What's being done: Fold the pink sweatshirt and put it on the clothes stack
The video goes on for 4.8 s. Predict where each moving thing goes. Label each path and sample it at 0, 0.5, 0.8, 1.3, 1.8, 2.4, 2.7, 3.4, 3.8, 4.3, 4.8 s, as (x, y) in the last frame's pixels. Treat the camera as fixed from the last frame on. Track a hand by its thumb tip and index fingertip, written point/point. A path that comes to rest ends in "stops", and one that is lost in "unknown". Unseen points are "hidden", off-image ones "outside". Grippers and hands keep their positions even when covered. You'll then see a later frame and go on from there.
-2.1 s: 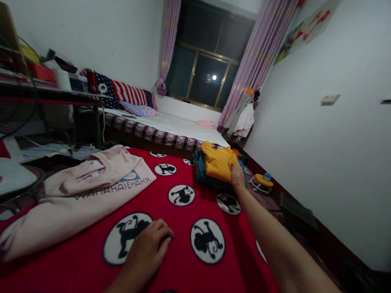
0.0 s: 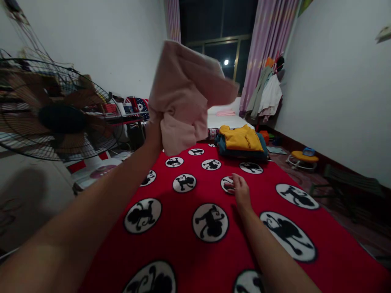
pink sweatshirt: (178, 172) (196, 188) (197, 190) (201, 198) (201, 190) (200, 190) (200, 194) (201, 194) (200, 197) (205, 196) (198, 197)
right hand: (234, 175)/(231, 175) (254, 173)/(244, 172) (226, 190)/(225, 174) unknown

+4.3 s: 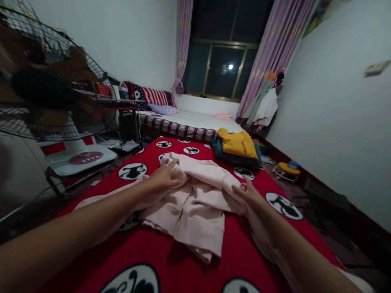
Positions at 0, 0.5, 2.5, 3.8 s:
pink sweatshirt: (197, 197) (191, 198) (194, 218) (197, 203)
left hand: (181, 179)/(178, 161) (171, 165)/(174, 158) unknown
right hand: (232, 186)/(238, 176) (240, 171)/(231, 167) (291, 276)/(284, 279) (238, 170)/(239, 169)

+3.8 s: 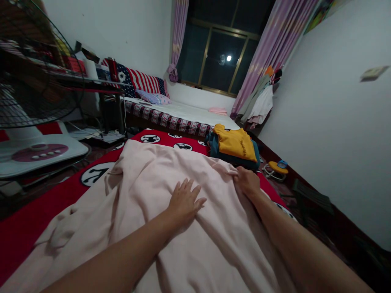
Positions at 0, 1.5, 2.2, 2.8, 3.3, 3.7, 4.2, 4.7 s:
pink sweatshirt: (186, 216) (170, 224) (184, 213) (188, 242) (188, 250) (193, 246) (184, 265) (187, 219)
left hand: (204, 197)/(201, 186) (129, 200)/(135, 183) (180, 160)/(174, 153) (172, 215)/(172, 218) (158, 207)/(159, 206) (151, 224)/(145, 218) (110, 219)/(119, 218) (153, 114)/(153, 112)
right hand: (236, 174)/(237, 172) (204, 183)/(203, 177) (206, 182)/(204, 179) (233, 177)/(236, 171) (236, 199)/(227, 193) (245, 196)/(240, 197) (292, 243)/(278, 232) (262, 157)/(258, 150)

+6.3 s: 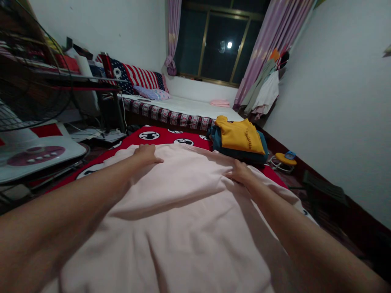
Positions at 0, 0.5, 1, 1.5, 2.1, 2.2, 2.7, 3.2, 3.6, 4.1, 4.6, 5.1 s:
pink sweatshirt: (189, 213) (189, 214) (196, 221) (187, 226) (187, 234) (187, 229) (190, 213) stops
left hand: (162, 161)/(156, 151) (159, 136)/(159, 132) (191, 195)/(190, 177) (180, 223)/(183, 208) outside outside (195, 145)/(197, 146) (196, 166)/(201, 159) (197, 159)/(199, 157) (203, 168)/(199, 156) (204, 171)/(200, 160) (204, 168)/(201, 160)
right hand: (224, 173)/(233, 163) (236, 163)/(238, 154) (231, 184)/(233, 176) (211, 189)/(211, 183) (206, 243)/(214, 254) (206, 216)/(209, 222) (198, 201)/(196, 190) (203, 196)/(204, 185) (202, 196)/(203, 190) (203, 196)/(203, 189) (229, 165)/(230, 166) (211, 171)/(212, 161)

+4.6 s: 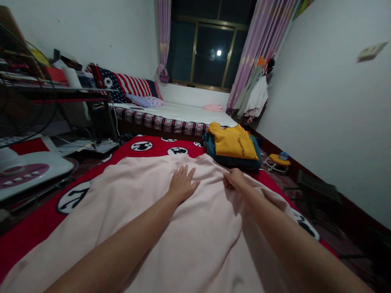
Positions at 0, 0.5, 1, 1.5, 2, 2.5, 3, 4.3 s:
pink sweatshirt: (189, 224) (187, 225) (186, 224) (183, 224) (186, 224) (186, 244) (187, 258) (187, 258)
left hand: (199, 180)/(194, 168) (199, 177)/(196, 169) (149, 163)/(150, 161) (145, 160)/(143, 160) (191, 174)/(192, 167) (190, 194)/(187, 179) (123, 234)/(136, 215) (151, 212)/(151, 209)
right hand: (224, 172)/(225, 172) (206, 181)/(207, 169) (202, 184)/(204, 173) (202, 184)/(204, 173) (202, 183)/(205, 172) (202, 189)/(205, 177) (263, 233)/(257, 223) (255, 210)/(256, 213)

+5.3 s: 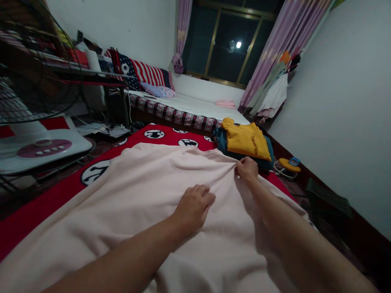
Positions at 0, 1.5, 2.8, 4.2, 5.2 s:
pink sweatshirt: (186, 216) (183, 214) (186, 215) (183, 223) (189, 232)
left hand: (209, 205)/(215, 201) (210, 204)/(203, 183) (165, 151)/(164, 149) (129, 101)/(117, 98) (83, 239)/(91, 207)
right hand: (238, 165)/(238, 164) (184, 160)/(184, 151) (203, 183)/(204, 173) (203, 183)/(204, 174) (206, 170)/(209, 169)

